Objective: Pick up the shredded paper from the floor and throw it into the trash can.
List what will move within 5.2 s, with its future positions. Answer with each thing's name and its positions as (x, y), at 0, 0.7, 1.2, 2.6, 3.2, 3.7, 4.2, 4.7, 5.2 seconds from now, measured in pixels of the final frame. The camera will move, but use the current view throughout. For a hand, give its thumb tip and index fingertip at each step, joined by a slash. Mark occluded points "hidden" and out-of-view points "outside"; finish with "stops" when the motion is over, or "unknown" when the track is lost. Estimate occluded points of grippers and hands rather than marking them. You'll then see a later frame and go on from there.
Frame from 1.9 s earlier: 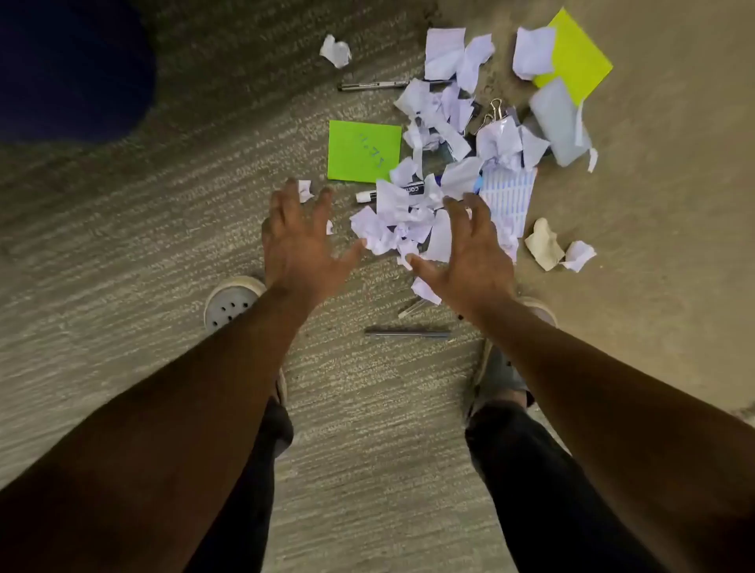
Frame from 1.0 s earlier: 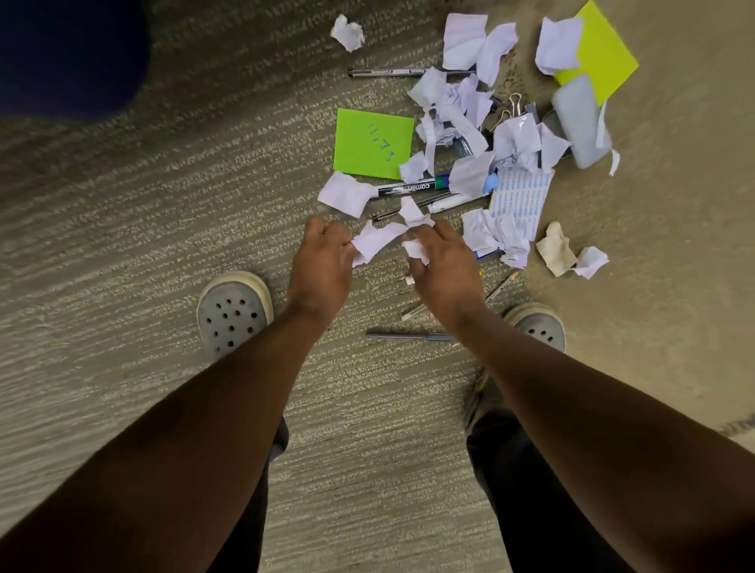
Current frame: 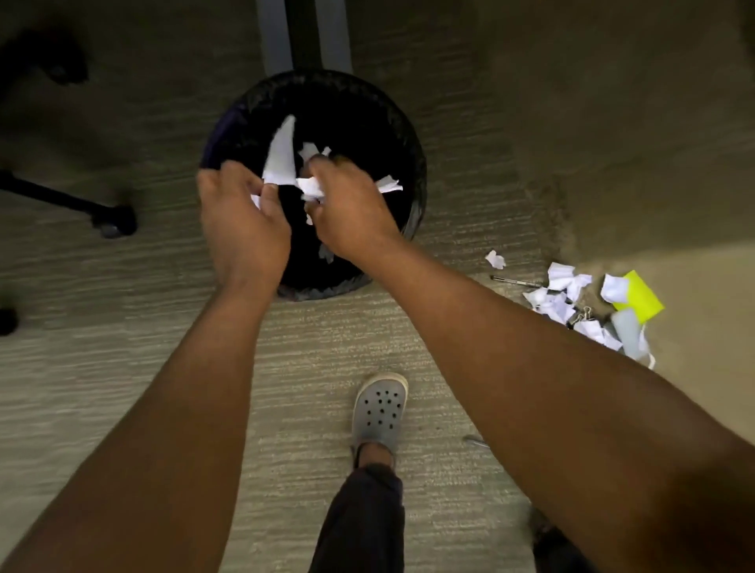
bunch of white paper scraps: (277, 163) (349, 246) hidden hidden hidden hidden hidden hidden hidden
bunch of white paper scraps: (316, 182) (366, 243) (366, 243) (366, 243) (366, 243) hidden hidden hidden hidden
bunch of white paper scraps: (466, 335) (466, 335) (466, 335) (473, 329) (463, 272) (290, 213) hidden hidden hidden
bunch of white paper scraps: (551, 305) (551, 305) (551, 305) (522, 310) (564, 279) (317, 186) (366, 238) stops
small crumpled paper scrap: (495, 260) (495, 260) (495, 260) (495, 260) (495, 260) (495, 260) (497, 262) (499, 263) (472, 244)
pair of white paper scraps: (569, 280) (569, 280) (569, 280) (569, 280) (569, 280) (569, 280) (569, 280) (569, 280) (549, 286)
left hand: (267, 185)/(254, 183) (431, 335)/(429, 323) (490, 396)/(486, 347) (479, 340)/(480, 339) (489, 276)/(487, 277) (295, 196)/(285, 196) (444, 265)/(439, 259) (503, 275)/(501, 261) (489, 267)/(493, 264)
right hand: (313, 203)/(306, 172) (480, 339)/(485, 323) (541, 382)/(566, 355) (538, 314)/(525, 302) (552, 272)/(561, 267) (321, 194)/(313, 165) (483, 276)/(484, 267) (551, 281)/(585, 267) (563, 283)/(556, 273)

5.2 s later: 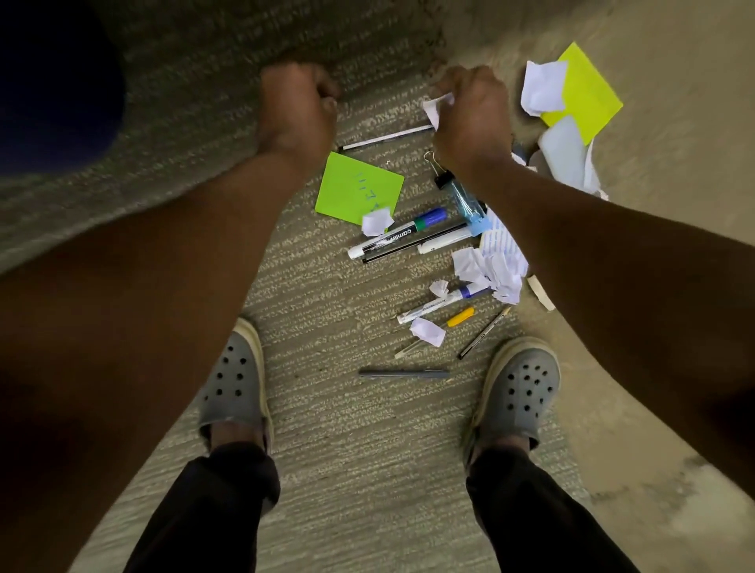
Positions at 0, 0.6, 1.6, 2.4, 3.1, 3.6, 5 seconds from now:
bunch of white paper scraps: (504, 170) (504, 170) (504, 170) (498, 165) (463, 192) (463, 208) outside
bunch of white paper scraps: (544, 87) (544, 87) (544, 87) (544, 87) (539, 132) (514, 88) hidden

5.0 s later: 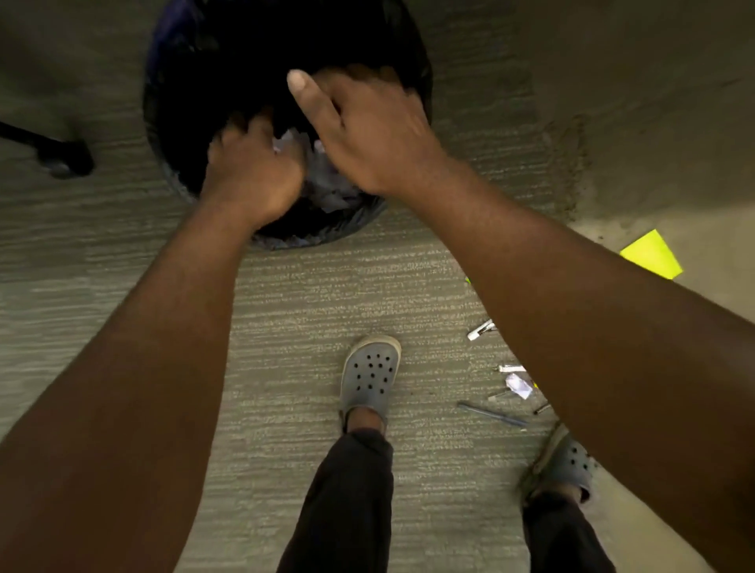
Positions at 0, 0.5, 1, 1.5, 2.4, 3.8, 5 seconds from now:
bunch of white paper scraps: (487, 294) (487, 294) (480, 279) (489, 315) (506, 380) (461, 265) hidden
beige and white paper scraps: (631, 384) (631, 384) (631, 384) (631, 384) (605, 373) (595, 266) hidden
left hand: (288, 135)/(262, 115) (458, 330)/(467, 317) (482, 314)/(504, 289) (519, 336)/(516, 323) (526, 362)/(532, 360) (492, 279)/(492, 264) (475, 363)/(485, 352)
right hand: (303, 75)/(317, 110) (611, 314)/(594, 316) (560, 368)/(578, 350) (560, 357)/(559, 342) (606, 383)/(617, 372) (594, 220)/(569, 275) (549, 374)/(544, 367)

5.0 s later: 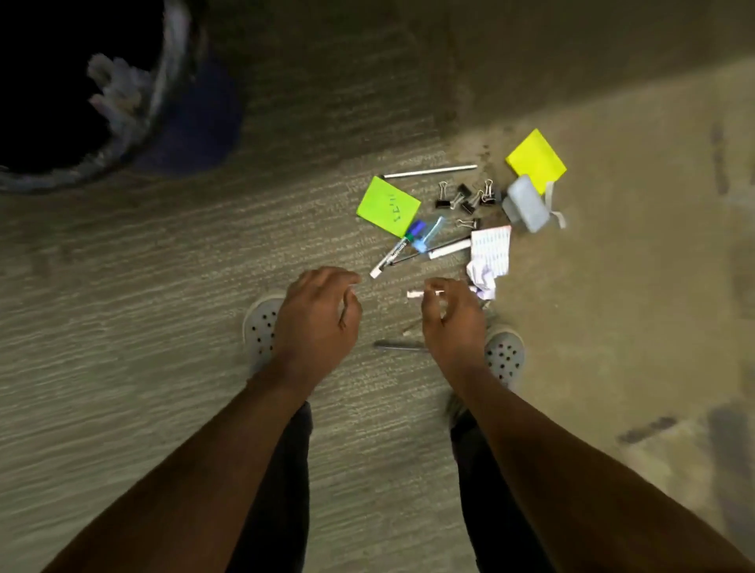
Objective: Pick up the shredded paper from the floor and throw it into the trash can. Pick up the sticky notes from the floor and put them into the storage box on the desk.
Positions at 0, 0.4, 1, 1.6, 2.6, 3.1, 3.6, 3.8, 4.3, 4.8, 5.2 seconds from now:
green sticky note pad: (388, 207) (388, 207) (388, 207) (388, 207) (388, 207) (388, 207) (388, 207) (388, 207) (388, 207) (400, 216) (401, 206)
bunch of white paper scraps: (481, 278) (481, 278) (473, 284) (452, 252) (359, 229) outside hidden hidden hidden hidden hidden
thin white paper strip: (553, 208) (553, 208) (553, 208) (551, 204) (476, 198) outside hidden hidden hidden hidden hidden
left hand: (346, 293)/(356, 279) (454, 302)/(469, 280) (469, 277)/(468, 272) (445, 238)/(461, 247) (409, 200)/(374, 241) outside (129, 117)/(132, 106) (337, 229)/(334, 201) (391, 226)/(409, 198) (386, 225)/(401, 193) (408, 206)/(403, 187)
right hand: (433, 291)/(430, 285) (489, 301)/(502, 275) (510, 292)/(510, 284) (570, 221)/(572, 216) (485, 207)/(477, 218) outside (219, 92)/(221, 78) (402, 224)/(405, 218) (484, 250)/(516, 242) (503, 253)/(509, 258) (503, 232)/(506, 235)

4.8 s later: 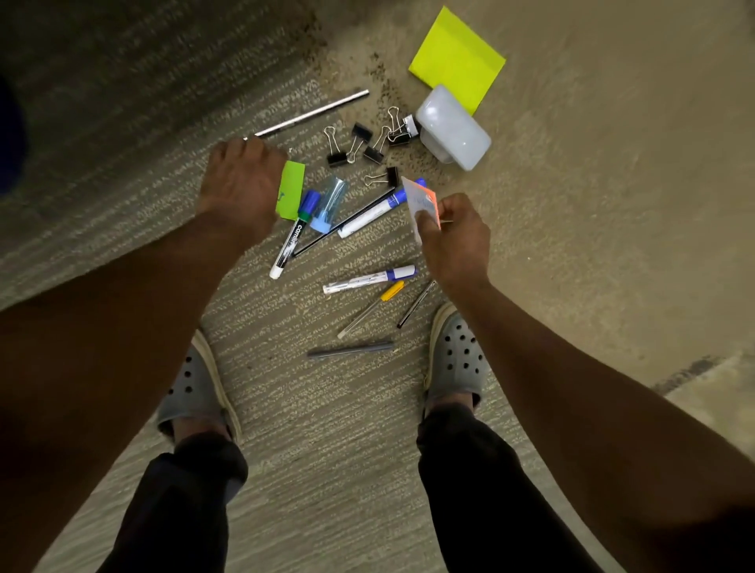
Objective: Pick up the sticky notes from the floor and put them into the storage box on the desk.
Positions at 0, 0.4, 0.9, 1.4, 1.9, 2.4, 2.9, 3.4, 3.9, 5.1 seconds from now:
green sticky note pad: (287, 189) (272, 177) (344, 228) (287, 199) (154, 276) hidden hidden hidden hidden hidden
pink sticky note pad with printed back: (421, 208) (414, 194) (343, 164) (282, 183) (139, 257) hidden hidden hidden hidden hidden
yellow sticky note pad: (457, 59) (457, 59) (457, 59) (446, 56) (460, 13) hidden hidden hidden hidden hidden
left hand: (265, 208)/(271, 157) (276, 175)/(260, 151) (336, 85)/(370, 147) (289, 164)/(294, 143) (149, 265)/(173, 205) unknown
right hand: (426, 210)/(435, 216) (414, 183)/(423, 185) (329, 164)/(340, 175) (466, 59)/(503, 15) (484, 19)/(507, 11) unknown

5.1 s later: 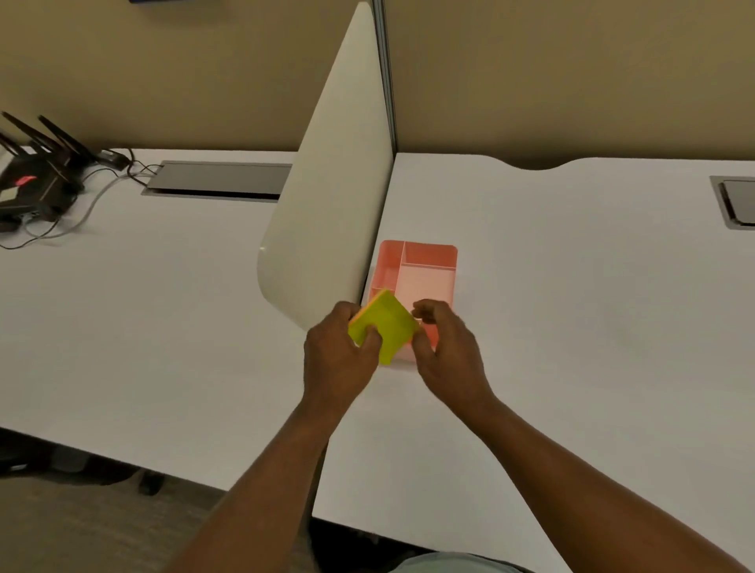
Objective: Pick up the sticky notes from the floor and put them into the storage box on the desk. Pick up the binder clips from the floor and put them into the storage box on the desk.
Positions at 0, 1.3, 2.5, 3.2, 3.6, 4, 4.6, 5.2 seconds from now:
pink sticky note pad with printed back: (368, 310) (358, 350) hidden hidden hidden hidden hidden hidden
yellow sticky note pad: (385, 325) (373, 311) (373, 311) hidden hidden hidden hidden hidden
left hand: (372, 325)/(363, 317) (399, 414)/(371, 361) outside outside outside outside outside outside
right hand: (415, 327)/(414, 308) (415, 445)/(446, 389) outside outside outside outside outside outside

